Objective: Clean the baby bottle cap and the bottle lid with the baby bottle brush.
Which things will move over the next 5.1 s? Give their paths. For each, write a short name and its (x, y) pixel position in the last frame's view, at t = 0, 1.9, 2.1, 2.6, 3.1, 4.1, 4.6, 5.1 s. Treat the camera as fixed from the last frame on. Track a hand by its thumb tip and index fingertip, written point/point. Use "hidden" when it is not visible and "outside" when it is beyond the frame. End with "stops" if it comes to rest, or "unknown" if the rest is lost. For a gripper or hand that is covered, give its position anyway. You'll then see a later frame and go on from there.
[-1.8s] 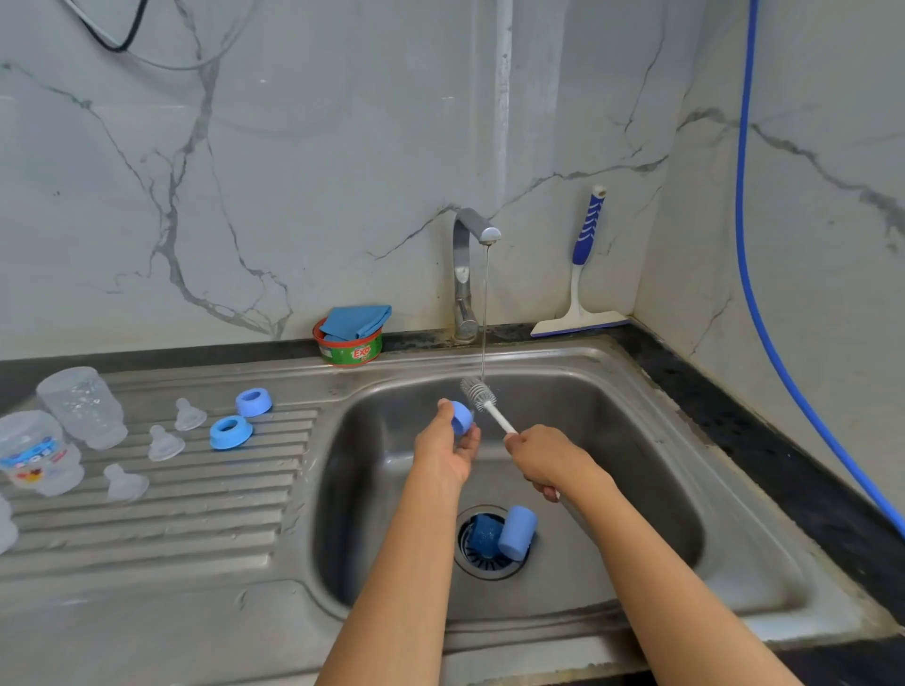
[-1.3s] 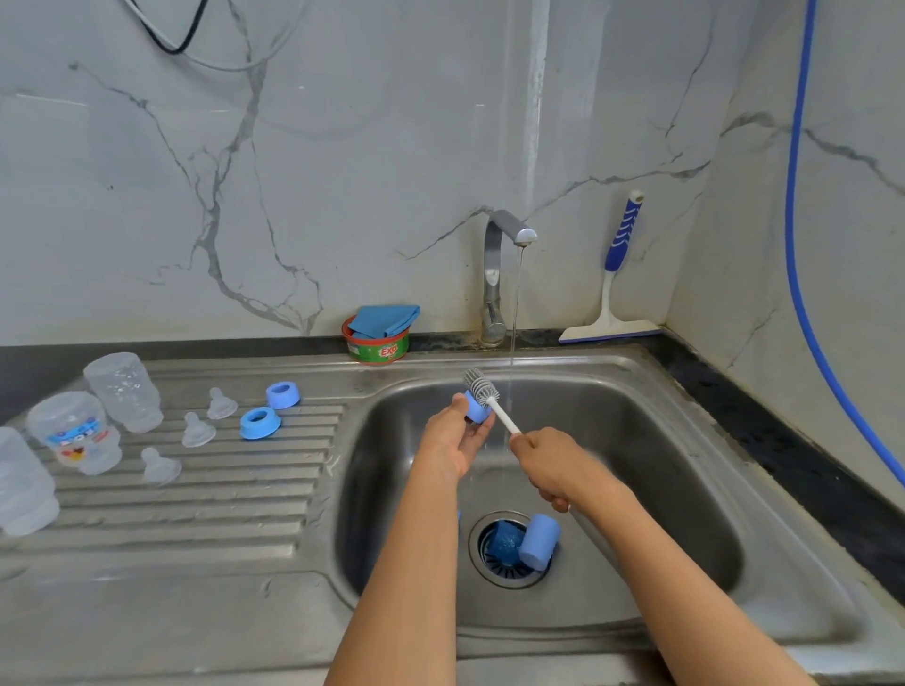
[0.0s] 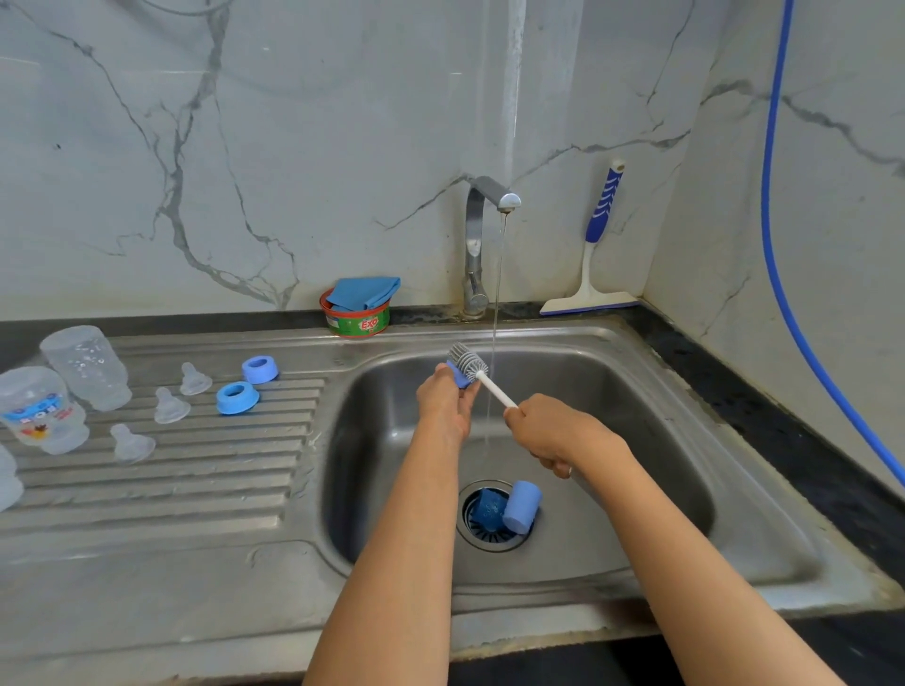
blue bottle screw ring: (458, 373) (460, 359) (455, 366) (499, 377) (489, 369) (455, 378) stops
grey and white bottle brush: (501, 396) (508, 381) (506, 391) (533, 387) (527, 382) (502, 393) (499, 396) (491, 387)
left hand: (454, 368)/(462, 363) (457, 363)/(457, 352) (449, 359)/(456, 354) (499, 373)/(493, 355) (499, 366)/(500, 364) (454, 358)/(458, 368) (453, 358)/(452, 365) (446, 357)/(458, 369)
right hand: (514, 412)/(520, 433) (514, 392)/(517, 417) (514, 404)/(516, 424) (544, 398)/(541, 416) (537, 392)/(539, 415) (512, 403)/(519, 422) (514, 407)/(516, 424) (501, 400)/(508, 424)

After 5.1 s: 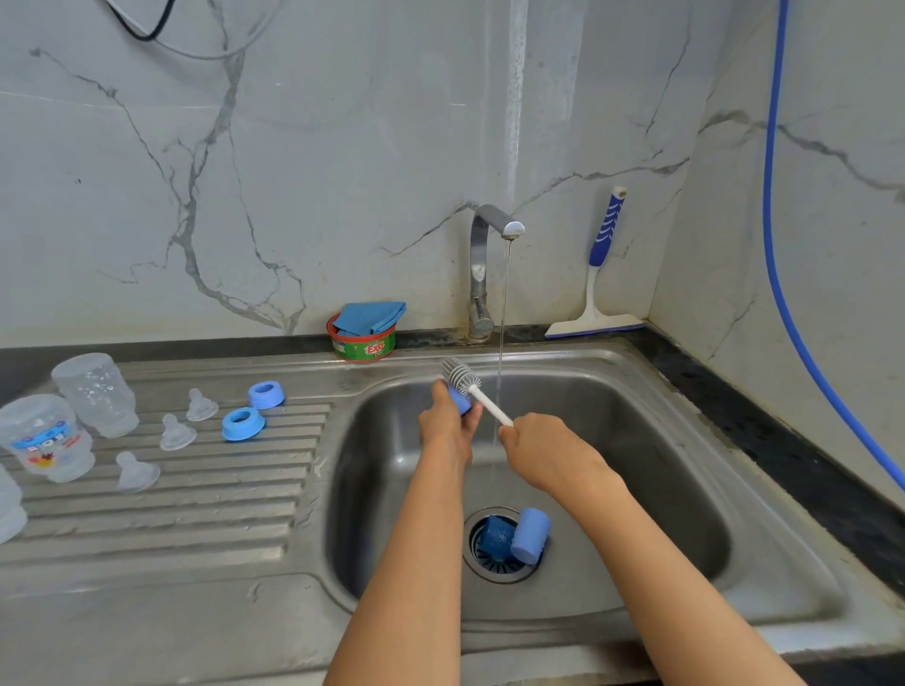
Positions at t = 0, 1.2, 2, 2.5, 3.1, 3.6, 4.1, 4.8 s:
blue bottle screw ring: (460, 400) (493, 397) (488, 370) (449, 390) (455, 405) (458, 402) (451, 389) (455, 396)
grey and white bottle brush: (498, 413) (546, 409) (530, 411) (500, 420) (531, 441) (507, 431) (495, 435) (490, 434)
left hand: (452, 382)/(464, 394) (486, 387)/(499, 400) (488, 362)/(496, 369) (450, 373)/(470, 391) (463, 388)/(460, 406) (462, 383)/(467, 401) (443, 370)/(463, 399) (444, 378)/(459, 402)
right hand: (507, 426)/(515, 450) (554, 424)/(557, 438) (543, 425)/(543, 446) (511, 433)/(524, 460) (547, 458)/(548, 471) (520, 448)/(533, 473) (506, 454)/(532, 470) (504, 446)/(514, 471)

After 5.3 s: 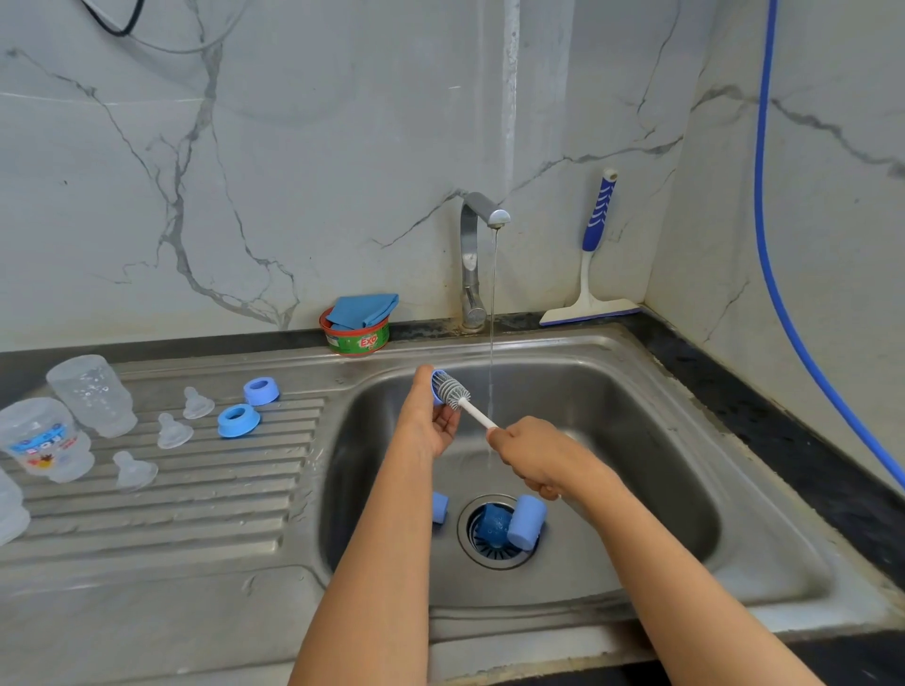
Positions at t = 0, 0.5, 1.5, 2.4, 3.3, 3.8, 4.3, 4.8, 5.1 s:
blue bottle screw ring: (438, 386) (446, 394) (464, 385) (418, 381) (445, 372) (456, 383) (441, 373) (464, 385) (452, 371)
grey and white bottle brush: (482, 419) (484, 432) (482, 413) (471, 416) (466, 418) (473, 429) (465, 419) (477, 418) (469, 405)
left hand: (439, 370)/(454, 393) (450, 376)/(449, 395) (467, 365)/(481, 384) (414, 364)/(439, 373) (438, 361)/(473, 370) (464, 364)/(462, 378) (438, 352)/(467, 376) (473, 366)/(487, 385) (454, 350)/(480, 365)
right hand: (493, 433)/(507, 459) (498, 450)/(514, 472) (486, 419)/(506, 445) (476, 427)/(494, 453) (462, 424)/(485, 453) (475, 444)/(484, 466) (464, 433)/(486, 456) (473, 427)/(485, 456) (462, 402)/(486, 428)

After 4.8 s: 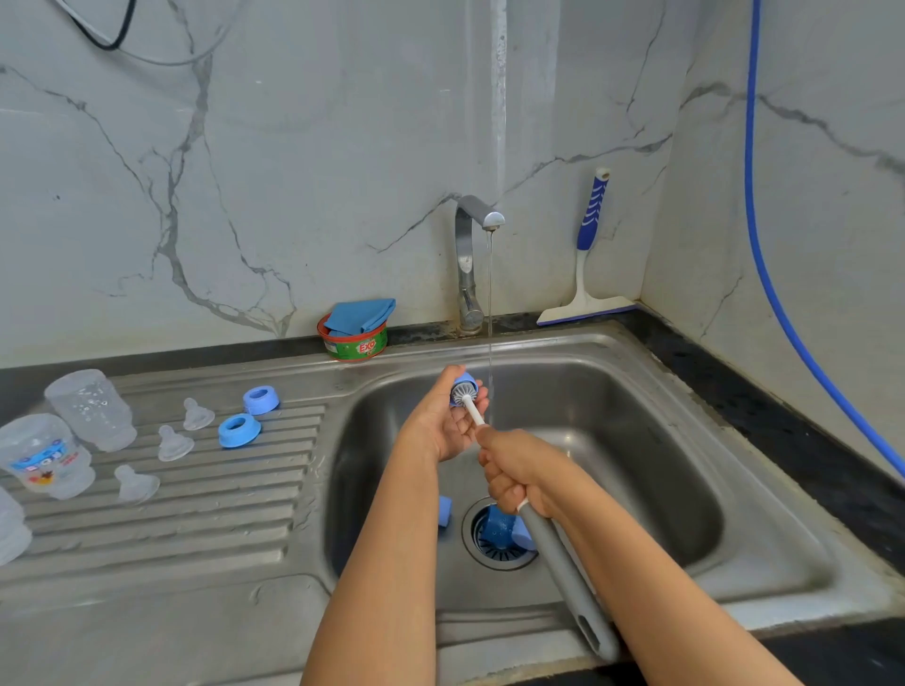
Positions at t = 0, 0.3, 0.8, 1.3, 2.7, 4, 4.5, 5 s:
blue bottle screw ring: (464, 388) (452, 374) (448, 384) (455, 399) (500, 365) hidden hidden (219, 461)
grey and white bottle brush: (478, 420) (470, 407) (465, 422) (518, 410) (533, 401) (422, 419) (435, 418) (492, 424)
left hand: (472, 368)/(487, 386) (453, 353)/(480, 367) (447, 359)/(463, 378) (435, 387)/(478, 396) (497, 359)/(496, 356) (241, 434)/(220, 431) (248, 439)/(204, 426) (427, 480)/(425, 443)
right hand: (474, 429)/(488, 457) (463, 405)/(487, 430) (466, 440)/(477, 456) (515, 421)/(509, 445) (524, 415)/(510, 430) (427, 439)/(431, 455) (436, 440)/(438, 455) (491, 439)/(495, 454)

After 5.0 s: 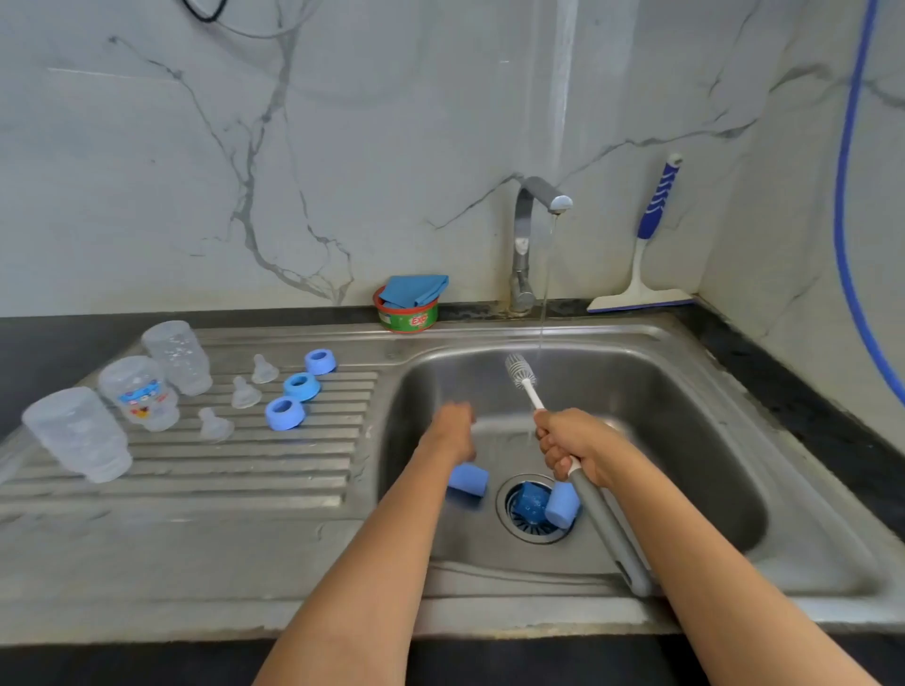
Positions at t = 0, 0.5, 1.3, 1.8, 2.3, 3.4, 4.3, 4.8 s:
grey and white bottle brush: (539, 405) (558, 395) (598, 374) (596, 376) (593, 376) (521, 405) (535, 385) (543, 383)
light blue cylindrical bottle cap: (468, 480) (487, 454) (542, 355) (539, 353) (533, 370) (506, 392) (501, 365) (505, 363)
left hand: (468, 451)/(468, 417) (487, 466)/(474, 443) (543, 353)/(541, 342) (537, 345)/(543, 357) (529, 363)/(536, 378) (490, 380)/(500, 380) (493, 347)/(506, 360) (496, 345)/(516, 361)
right hand: (537, 418)/(540, 433) (552, 412)/(559, 421) (589, 386)/(574, 398) (588, 387)/(572, 400) (585, 388)/(568, 404) (525, 426)/(519, 451) (531, 407)/(537, 420) (538, 402)/(547, 418)

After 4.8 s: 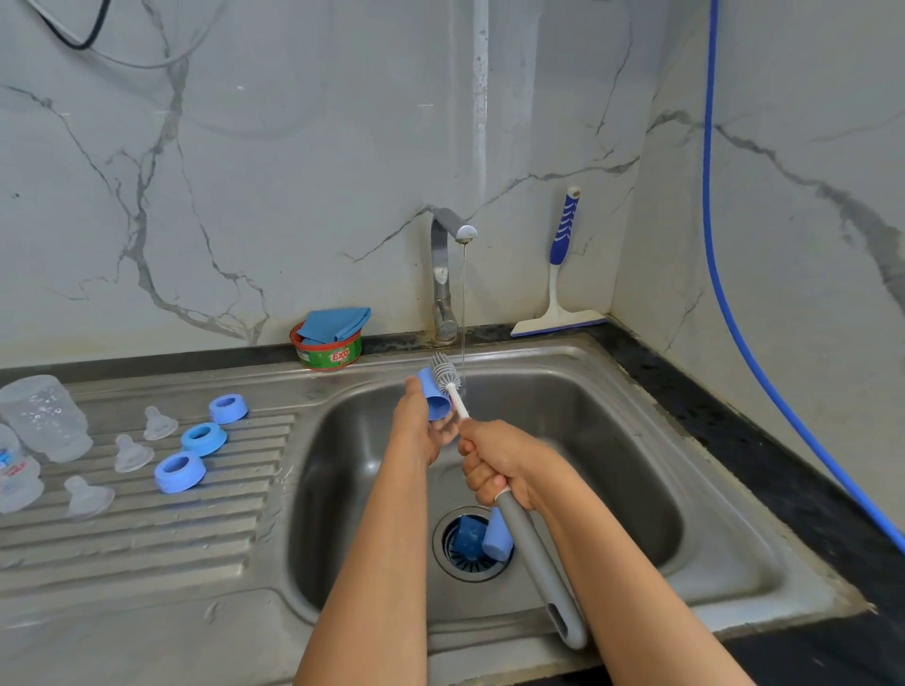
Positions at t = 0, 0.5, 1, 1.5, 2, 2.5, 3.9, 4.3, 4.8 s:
light blue cylindrical bottle cap: (433, 393) (438, 394) (437, 382) (420, 378) (422, 385) (442, 389) (435, 376) (425, 373) (435, 389)
left hand: (419, 376)/(442, 390) (439, 370)/(449, 383) (426, 366)/(435, 379) (425, 359)/(438, 383) (426, 376)/(428, 384) (431, 376)/(448, 386) (423, 362)/(442, 385) (411, 362)/(422, 375) (427, 372)/(436, 382)
right hand: (460, 431)/(467, 448) (463, 430)/(465, 452) (468, 435)/(469, 451) (468, 439)/(468, 456) (469, 441)/(467, 461) (464, 423)/(472, 445) (469, 425)/(477, 447) (469, 414)/(475, 437) (464, 426)/(464, 449)

